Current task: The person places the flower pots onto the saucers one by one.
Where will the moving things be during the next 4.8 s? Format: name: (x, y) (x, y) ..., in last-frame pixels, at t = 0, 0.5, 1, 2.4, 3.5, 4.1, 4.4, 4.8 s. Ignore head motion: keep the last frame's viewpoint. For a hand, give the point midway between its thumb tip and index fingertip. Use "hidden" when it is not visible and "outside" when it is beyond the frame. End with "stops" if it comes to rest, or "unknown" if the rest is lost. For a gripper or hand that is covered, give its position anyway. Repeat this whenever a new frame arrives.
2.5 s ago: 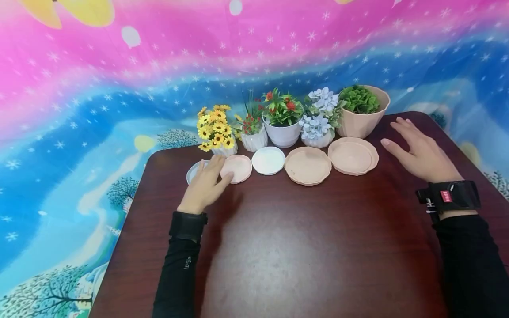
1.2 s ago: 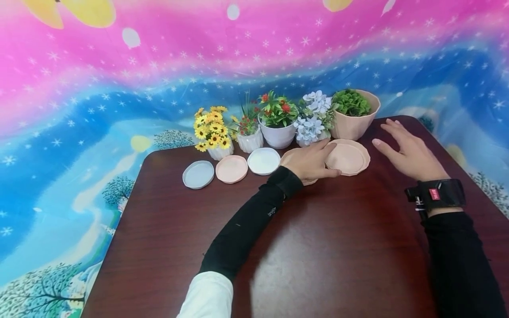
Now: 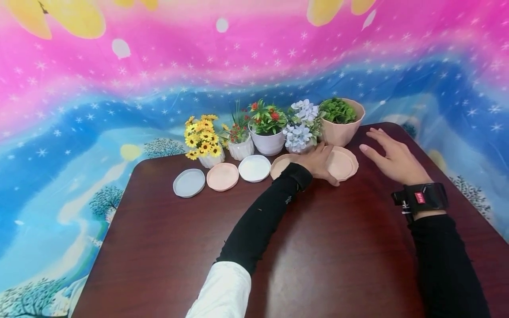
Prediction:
large beige saucer: (335, 164) (335, 164) (338, 167) (367, 204) (375, 231) stops
left hand: (340, 163) (339, 163) (343, 165) (369, 203) (375, 231) (373, 232) (365, 227) (364, 228)
right hand: (369, 140) (367, 141) (368, 141) (389, 134) (388, 133) (385, 135) (383, 129) (373, 112)

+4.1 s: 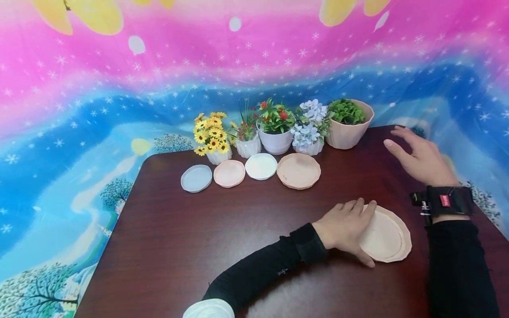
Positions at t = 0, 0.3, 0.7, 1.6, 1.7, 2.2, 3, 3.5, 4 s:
right hand: (394, 137) (393, 131) (383, 113) (359, 106) (357, 106) (359, 108) (359, 112) (358, 112) (364, 112)

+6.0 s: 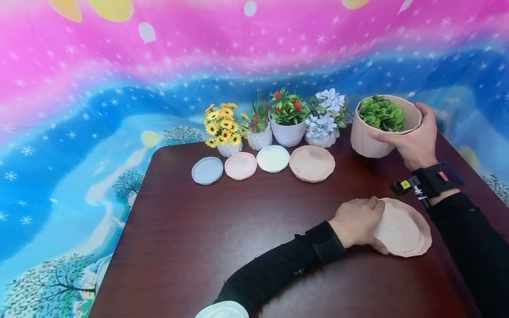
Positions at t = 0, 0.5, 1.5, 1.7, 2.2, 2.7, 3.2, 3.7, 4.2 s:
beige pot with green leafy plant: (383, 127) (386, 133) (389, 144) (392, 145) (393, 149) (396, 152) (398, 154) (400, 157) (404, 159)
right hand: (399, 117) (402, 123) (406, 136) (409, 137) (412, 141) (415, 146) (416, 150) (421, 154) (426, 156)

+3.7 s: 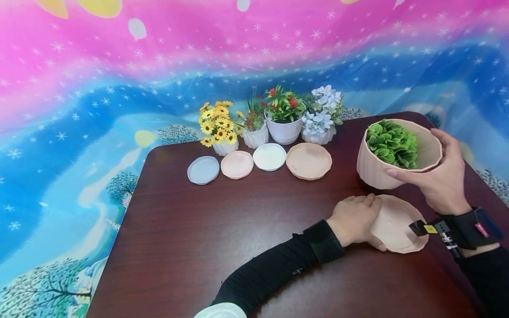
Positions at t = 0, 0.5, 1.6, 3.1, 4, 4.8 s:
beige pot with green leafy plant: (397, 154) (401, 156) (408, 166) (423, 177) (428, 185) (431, 191)
right hand: (418, 150) (423, 153) (430, 165) (446, 178) (451, 187) (454, 195)

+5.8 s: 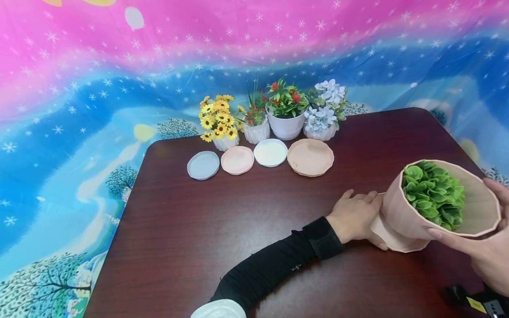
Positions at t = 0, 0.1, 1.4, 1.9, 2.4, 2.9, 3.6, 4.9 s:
beige pot with green leafy plant: (437, 200) (437, 200) (424, 209) stops
left hand: (389, 223) (389, 223) (386, 211) (385, 211) (385, 210) (386, 212) (382, 211) (318, 160)
right hand: (462, 205) (462, 206) (447, 212) (447, 214) stops

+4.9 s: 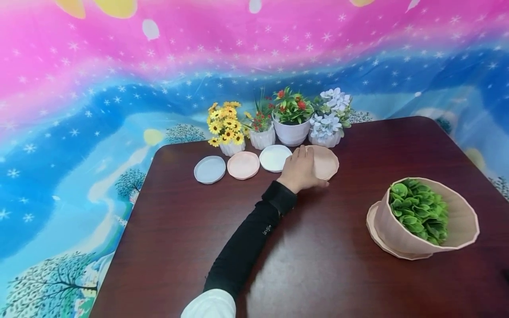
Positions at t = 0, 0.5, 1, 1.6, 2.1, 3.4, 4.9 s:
beige saucer: (316, 163) (316, 164) (316, 165) (317, 167) (318, 177) (328, 219) hidden
left hand: (323, 165) (322, 166) (321, 164) (321, 165) (320, 175) (332, 220) unknown

